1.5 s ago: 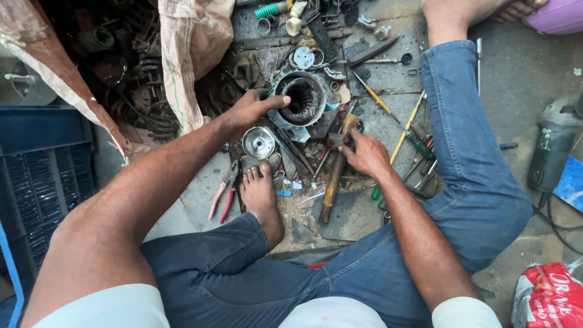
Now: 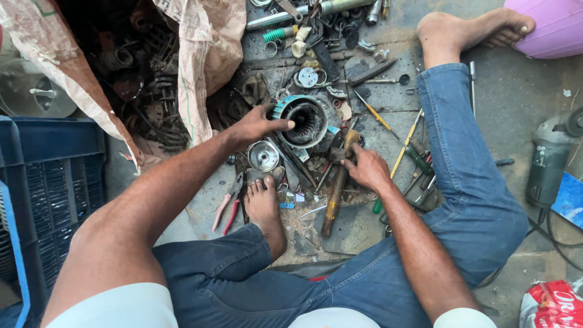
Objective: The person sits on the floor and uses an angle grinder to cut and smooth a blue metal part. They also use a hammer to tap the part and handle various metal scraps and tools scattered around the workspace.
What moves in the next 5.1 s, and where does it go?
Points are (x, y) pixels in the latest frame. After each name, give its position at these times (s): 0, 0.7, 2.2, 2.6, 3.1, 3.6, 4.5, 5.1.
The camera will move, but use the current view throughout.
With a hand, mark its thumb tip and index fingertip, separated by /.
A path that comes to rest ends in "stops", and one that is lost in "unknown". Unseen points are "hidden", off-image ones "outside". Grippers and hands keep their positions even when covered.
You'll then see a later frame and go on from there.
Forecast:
blue finned metal motor housing: (302, 121) (310, 119) (321, 116) (323, 116) (319, 110) (302, 94) (325, 100) (327, 110)
left hand: (291, 127)/(285, 112) (300, 144)/(279, 88) (319, 143)/(313, 131) (321, 142)/(314, 124) (307, 138)/(297, 80) (292, 98)/(279, 66) (319, 132)/(301, 67) (310, 138)/(293, 74)

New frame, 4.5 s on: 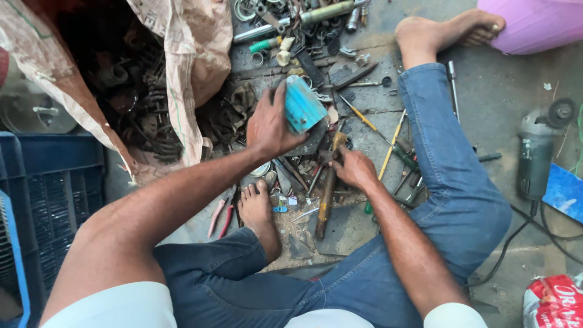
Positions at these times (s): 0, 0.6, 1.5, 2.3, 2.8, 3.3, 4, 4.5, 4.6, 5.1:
blue finned metal motor housing: (302, 105) (303, 113) (284, 117) (288, 134) stops
pinkish woven sack of scrap: (128, 82) (128, 82) (128, 82) (114, 104) (128, 100) (132, 94) (144, 77) (146, 56) stops
left hand: (304, 136)/(281, 76) (297, 143)/(275, 83) (263, 122)/(257, 92) (245, 145)/(242, 130) (225, 137)/(222, 119) (196, 137)/(194, 116) (161, 129)/(159, 110) (42, 186)/(36, 156) (67, 190)/(58, 159) (191, 174)/(192, 149)
right hand: (332, 164)/(340, 153) (326, 163)/(334, 151) (326, 166)/(331, 153) outside (467, 252)/(476, 237) (356, 213)/(357, 198) (361, 228)/(358, 214) (357, 231)/(351, 216) (356, 233)/(351, 218) (357, 205)/(353, 189)

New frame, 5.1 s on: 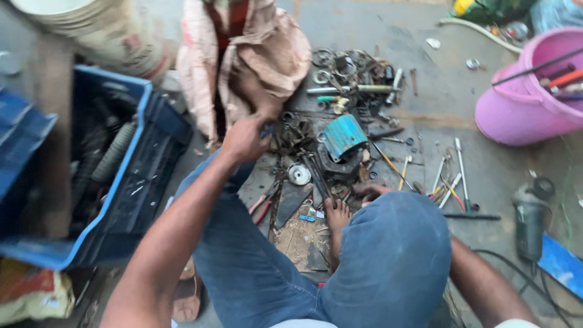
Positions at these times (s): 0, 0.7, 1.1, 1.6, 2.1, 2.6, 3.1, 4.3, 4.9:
blue finned metal motor housing: (343, 137) (363, 133) (364, 132) (362, 139) (353, 143) stops
angle grinder: (531, 219) (531, 219) (531, 219) (531, 219) (551, 218) (539, 224) (581, 208) (431, 147) (443, 116)
left hand: (268, 136)/(274, 121) (359, 161)/(346, 113) (357, 156)/(348, 114) (357, 160)/(350, 122) (352, 166)/(341, 126) (351, 162)/(340, 122) (356, 166)/(342, 118) (410, 206)/(407, 192) (429, 186)/(422, 177)
right hand: (368, 219)/(367, 208) (389, 163)/(393, 151) (417, 174)/(423, 165) (439, 187)/(451, 181) (536, 239)/(582, 245) (511, 238)/(534, 252) (527, 230)/(549, 228) (457, 156)/(419, 152) (465, 124)/(433, 125)

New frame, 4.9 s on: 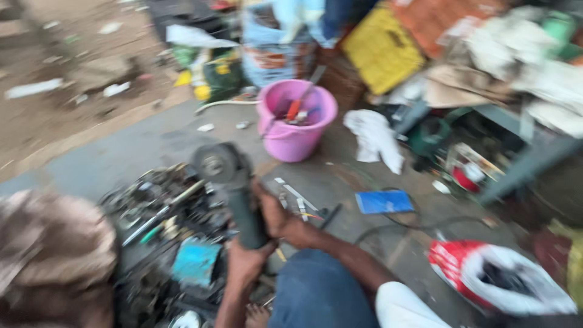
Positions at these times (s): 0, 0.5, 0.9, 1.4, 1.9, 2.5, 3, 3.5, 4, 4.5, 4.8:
angle grinder: (236, 196) (255, 199) (249, 201) (257, 200) (254, 201) (255, 193) (246, 194) (230, 197) (230, 195) (252, 193) (241, 198)
left hand: (274, 246)/(265, 242) (274, 248)/(267, 247) (273, 246)/(264, 243) (275, 247)/(266, 242) (275, 245)/(263, 236) (275, 240)/(266, 236) (273, 241)/(267, 242) (267, 239)/(256, 231) (266, 239)/(252, 234) (284, 237)/(273, 239) (258, 268)/(242, 264)
right hand: (256, 184)/(238, 200) (274, 188)/(236, 194) (266, 186)/(236, 202) (275, 187)/(239, 203) (268, 189)/(239, 205) (267, 182)/(241, 199) (258, 184)/(238, 204) (254, 177)/(230, 195) (257, 174)/(232, 190) (278, 173)/(255, 193) (262, 175)/(248, 195)

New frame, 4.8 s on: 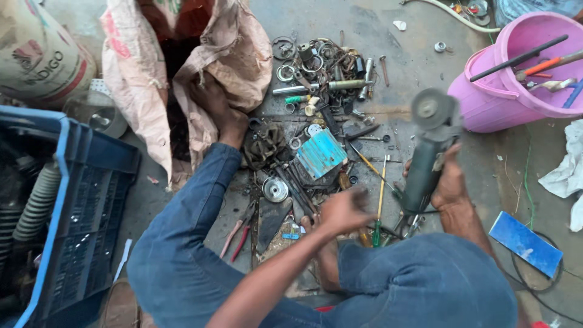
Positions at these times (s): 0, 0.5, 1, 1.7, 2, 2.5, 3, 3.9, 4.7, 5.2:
blue finned metal motor housing: (321, 154) (330, 162) (328, 166) (332, 168) (331, 169) (332, 168) (334, 168) (335, 169) (336, 169) (340, 167)
angle grinder: (428, 153) (387, 162) (380, 158) (380, 155) (379, 154) (378, 154) (377, 154) (379, 153) (378, 153) (390, 153)
left hand: (376, 219)/(361, 202) (337, 188)/(304, 145) (337, 180)/(312, 142) (339, 182)/(317, 145) (339, 184)/(318, 145) (339, 183)/(318, 145) (339, 181)/(318, 146) (338, 183)/(315, 147) (338, 181)/(315, 147) (340, 181)/(321, 146)
right hand: (458, 144)/(419, 151) (380, 176)/(384, 166) (373, 164)/(383, 147) (372, 157)/(378, 147) (372, 158)/(379, 145) (370, 158)/(378, 147) (370, 159)/(379, 146) (370, 158)/(383, 142) (369, 160)/(380, 149) (384, 156)/(389, 145)

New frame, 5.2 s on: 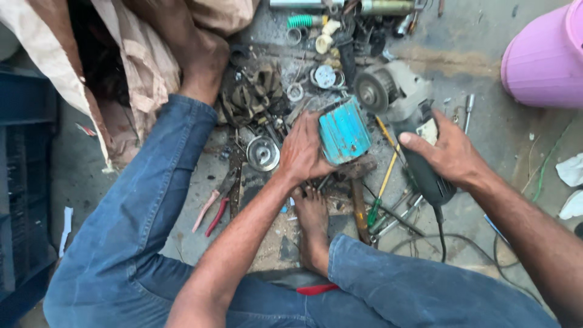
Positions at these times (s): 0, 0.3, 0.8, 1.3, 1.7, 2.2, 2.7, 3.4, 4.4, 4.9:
angle grinder: (413, 130) (406, 139) (407, 140) (405, 139) (404, 139) (405, 140) (406, 141) (409, 145) stops
right hand: (404, 137)/(413, 117) (397, 139)/(404, 125) (399, 140)/(408, 127) (394, 139)/(407, 123) (396, 140)/(405, 128) (396, 141)/(406, 130) (396, 140)/(407, 133) (399, 145)/(406, 137) (402, 146)/(409, 138) (403, 148)/(408, 141)

